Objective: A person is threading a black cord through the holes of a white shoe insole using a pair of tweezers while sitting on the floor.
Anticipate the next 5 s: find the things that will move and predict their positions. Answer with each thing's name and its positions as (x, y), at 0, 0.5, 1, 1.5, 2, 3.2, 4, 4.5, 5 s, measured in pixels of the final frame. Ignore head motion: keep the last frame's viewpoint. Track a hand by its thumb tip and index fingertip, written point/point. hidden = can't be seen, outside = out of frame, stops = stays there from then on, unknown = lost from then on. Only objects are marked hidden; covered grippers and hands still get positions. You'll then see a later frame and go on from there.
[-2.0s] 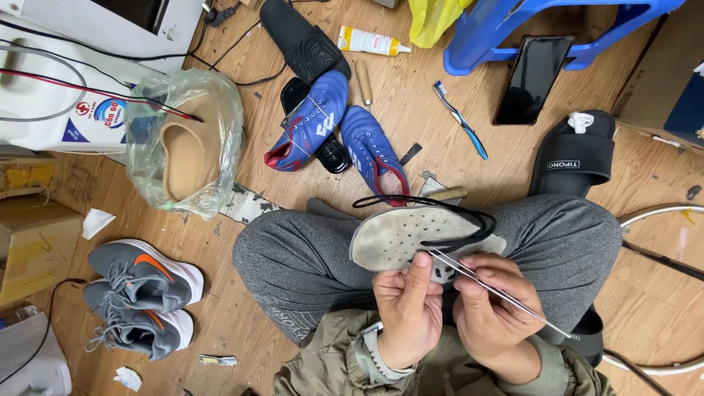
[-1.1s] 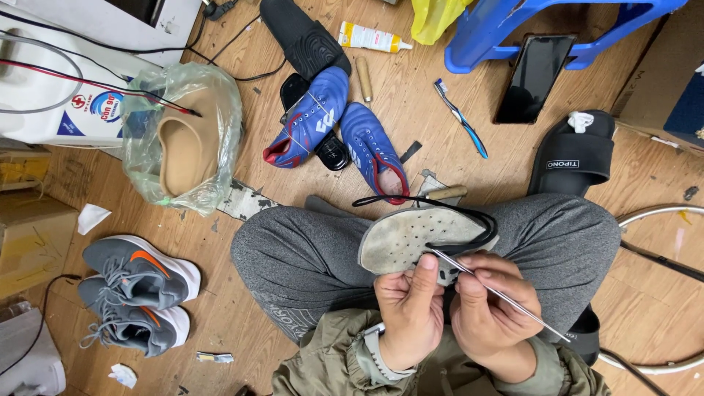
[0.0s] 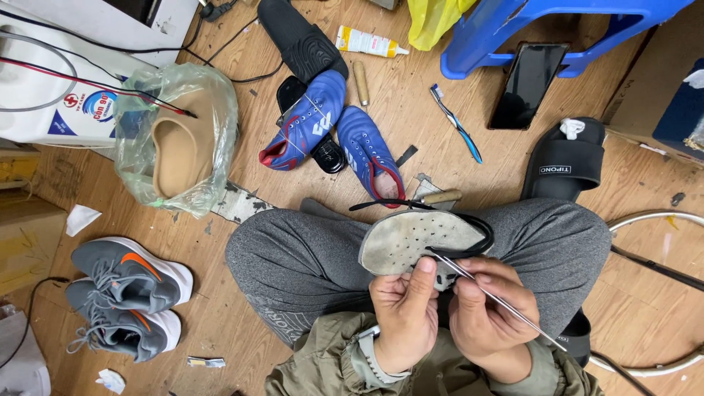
white perforated insole: (424, 245) (425, 247) (433, 272) (436, 278) (440, 284) (439, 284) (442, 291) stops
metal tweezers: (497, 300) (494, 309) (526, 318) (511, 316) (517, 313) (516, 320) (521, 322) stops
black cord: (464, 221) (467, 222) (447, 289) (445, 295) (448, 291) (451, 292) stops
left hand: (420, 266)/(422, 259) (421, 266)/(423, 257) (422, 266)/(426, 250) (424, 270)/(426, 262) (427, 274)/(430, 272) (429, 273)/(425, 278) (430, 275)/(430, 273) (432, 275)/(437, 270) (432, 274)/(437, 268)
right hand: (460, 282)/(485, 283) (454, 282)/(473, 282) (478, 307)/(488, 303) (468, 309)/(476, 303) (468, 296)/(482, 296) (471, 310)/(479, 306) (476, 313)/(485, 309) (474, 305)/(485, 304) (475, 311)/(485, 309)

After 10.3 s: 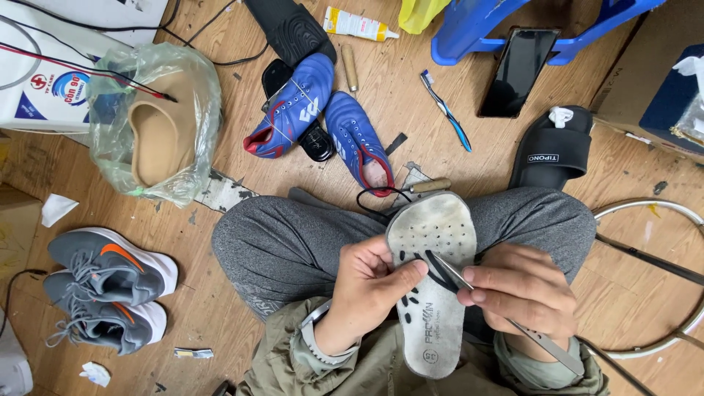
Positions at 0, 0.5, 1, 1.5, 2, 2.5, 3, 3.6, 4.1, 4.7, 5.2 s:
white perforated insole: (431, 283) (435, 292) (435, 294) (439, 293) (441, 292) (445, 294) (444, 293) (436, 288) stops
metal tweezers: (507, 315) (508, 318) (510, 326) (512, 331) (515, 328) (516, 319) (517, 312) (511, 312) (508, 314) (508, 311) (510, 317)
left hand: (422, 268)/(419, 267) (427, 278)/(417, 282) (427, 279)/(427, 274) (430, 279)/(425, 278) (432, 276)/(430, 272) (437, 277)/(434, 274) (436, 278)/(435, 273) (427, 272)/(430, 265) (428, 271)/(430, 263) (428, 273)/(422, 278) (426, 271)/(422, 272)

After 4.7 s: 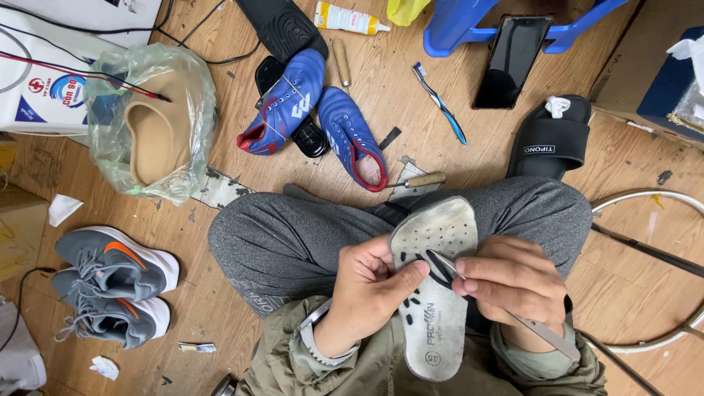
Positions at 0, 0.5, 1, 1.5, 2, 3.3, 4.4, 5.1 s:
left hand: (424, 269)/(417, 274) (422, 267)/(417, 268) (424, 263)/(422, 262) (428, 268)/(430, 259) (427, 264)/(424, 262) stops

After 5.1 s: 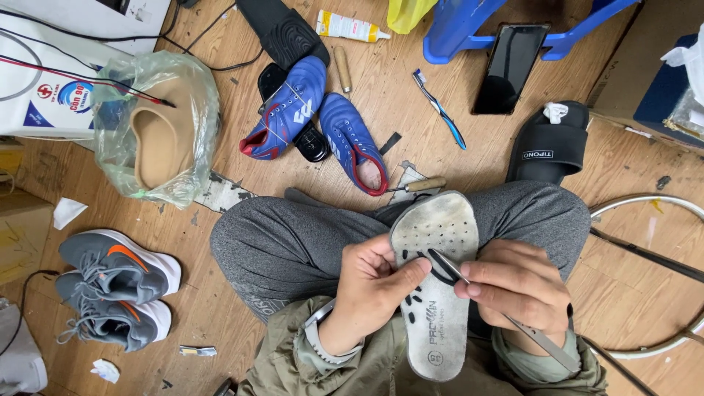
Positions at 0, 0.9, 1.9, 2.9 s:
white perforated insole: (435, 284) (407, 225) stops
metal tweezers: (504, 310) (490, 304) (480, 276) (469, 281)
black cord: (442, 272) (428, 207) (447, 215) (448, 215)
left hand: (426, 267)/(421, 266) (397, 238)/(399, 228) (403, 248)/(404, 253) (401, 245)/(395, 239)
right hand: (459, 294)/(471, 294) (453, 279)/(476, 284) (447, 267)/(466, 263) (431, 263)/(455, 264)

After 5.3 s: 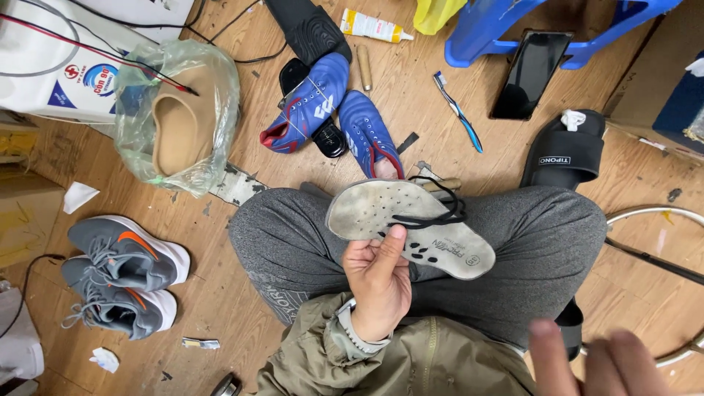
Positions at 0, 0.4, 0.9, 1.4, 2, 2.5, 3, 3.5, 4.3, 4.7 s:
white perforated insole: (409, 228) (411, 220) (413, 214) (415, 214) (427, 259) (429, 268) (437, 274) (438, 279) stops
metal tweezers: hidden (519, 312) (485, 265) (490, 301) (520, 295) (520, 304) (526, 306) (522, 311) (525, 306) (527, 301)
black cord: (442, 215) (441, 207) (456, 199) (450, 197) (436, 271) (436, 279) (446, 282) stops
left hand: (394, 237)/(388, 222) (397, 233)/(391, 228) (404, 232)/(399, 239) (398, 228)/(395, 222) (421, 247)/(429, 211) (424, 256)/(433, 235) (430, 261)/(433, 261) (429, 262)/(439, 254) (430, 262)/(438, 256) (432, 263)/(437, 260)

